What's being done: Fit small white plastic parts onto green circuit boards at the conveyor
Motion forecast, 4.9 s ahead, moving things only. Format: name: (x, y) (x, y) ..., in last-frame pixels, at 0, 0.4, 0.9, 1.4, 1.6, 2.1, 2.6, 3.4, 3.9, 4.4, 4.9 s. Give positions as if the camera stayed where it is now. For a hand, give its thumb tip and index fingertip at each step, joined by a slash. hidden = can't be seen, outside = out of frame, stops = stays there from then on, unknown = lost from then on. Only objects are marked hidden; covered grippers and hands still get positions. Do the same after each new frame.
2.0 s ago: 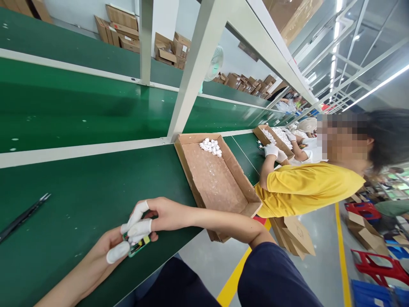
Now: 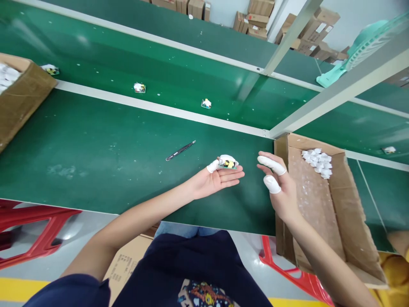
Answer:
green circuit board with white parts: (228, 163) (230, 165) (233, 176) (247, 119) (255, 123) (303, 143) stops
green circuit board with white parts: (206, 104) (206, 104) (206, 104) (206, 104) (219, 106) (201, 162) (228, 177) (226, 179) (224, 183) stops
green circuit board with white parts: (139, 88) (139, 88) (139, 88) (139, 88) (139, 88) (139, 88) (139, 88) (139, 88) (139, 88) (223, 109) (229, 164)
green circuit board with white parts: (50, 70) (50, 70) (50, 70) (50, 70) (50, 70) (50, 70) (50, 70) (50, 70) (50, 70) (151, 92) (212, 166)
left hand: (220, 158)/(236, 164) (220, 161)/(237, 168) (224, 173)/(242, 175) (225, 171)/(229, 174) (225, 173)/(228, 176) (216, 165)/(217, 152) (223, 180)/(226, 172) (221, 183)/(234, 174) (201, 151)/(202, 138) (158, 98)/(157, 93) (212, 167)/(217, 164)
right hand: (264, 177)/(259, 161) (252, 180)/(253, 158) (232, 180)/(230, 165) (243, 117)/(246, 115) (235, 115)/(237, 109) (221, 166)/(216, 159) (315, 147)/(318, 147) unknown

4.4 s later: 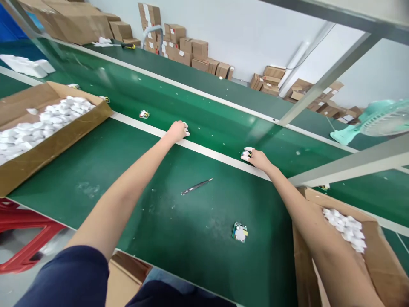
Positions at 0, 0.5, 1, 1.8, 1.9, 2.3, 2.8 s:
green circuit board with white parts: (240, 232) (240, 232) (238, 240) (233, 254) (233, 254) (235, 253) (238, 254)
green circuit board with white parts: (247, 155) (249, 213) (250, 207) stops
green circuit board with white parts: (185, 130) (231, 212) (230, 201) stops
left hand: (189, 134)/(189, 130) (229, 211)/(235, 208) (231, 243)/(234, 236) (231, 260)/(232, 247) (231, 260)/(232, 248) (230, 258)/(229, 247) (226, 250)/(227, 252)
right hand: (243, 157)/(245, 151) (245, 215)/(245, 202) (269, 292)/(265, 274) (240, 266)/(237, 254) (239, 266)/(236, 254) (237, 258)/(238, 250) (242, 254)/(239, 248)

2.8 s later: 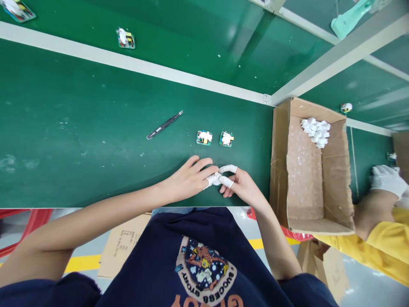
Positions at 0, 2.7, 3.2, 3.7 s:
green circuit board with white parts: (217, 178) (206, 168) (205, 168) (211, 166)
small white plastic part: (217, 180) (209, 169) (208, 169) (213, 166)
right hand: (220, 177)/(218, 174) (211, 174)/(212, 164) (210, 175)/(212, 165) (210, 180)/(217, 167)

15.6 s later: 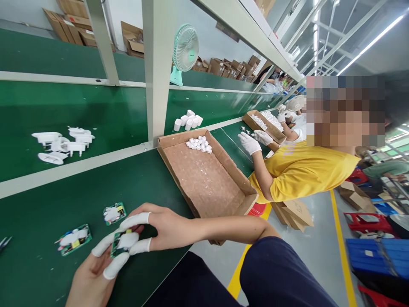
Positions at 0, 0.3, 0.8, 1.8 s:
green circuit board with white parts: (125, 243) (118, 254) (121, 265) (132, 264)
small white plastic part: (128, 240) (122, 251) (126, 260) (134, 263)
left hand: (132, 249)/(122, 231) (134, 256)/(118, 230) (139, 273)/(124, 248) (122, 272)/(146, 260)
right hand: (129, 254)/(121, 230) (129, 255)/(126, 237) (128, 268)/(120, 260) (133, 276)/(116, 263)

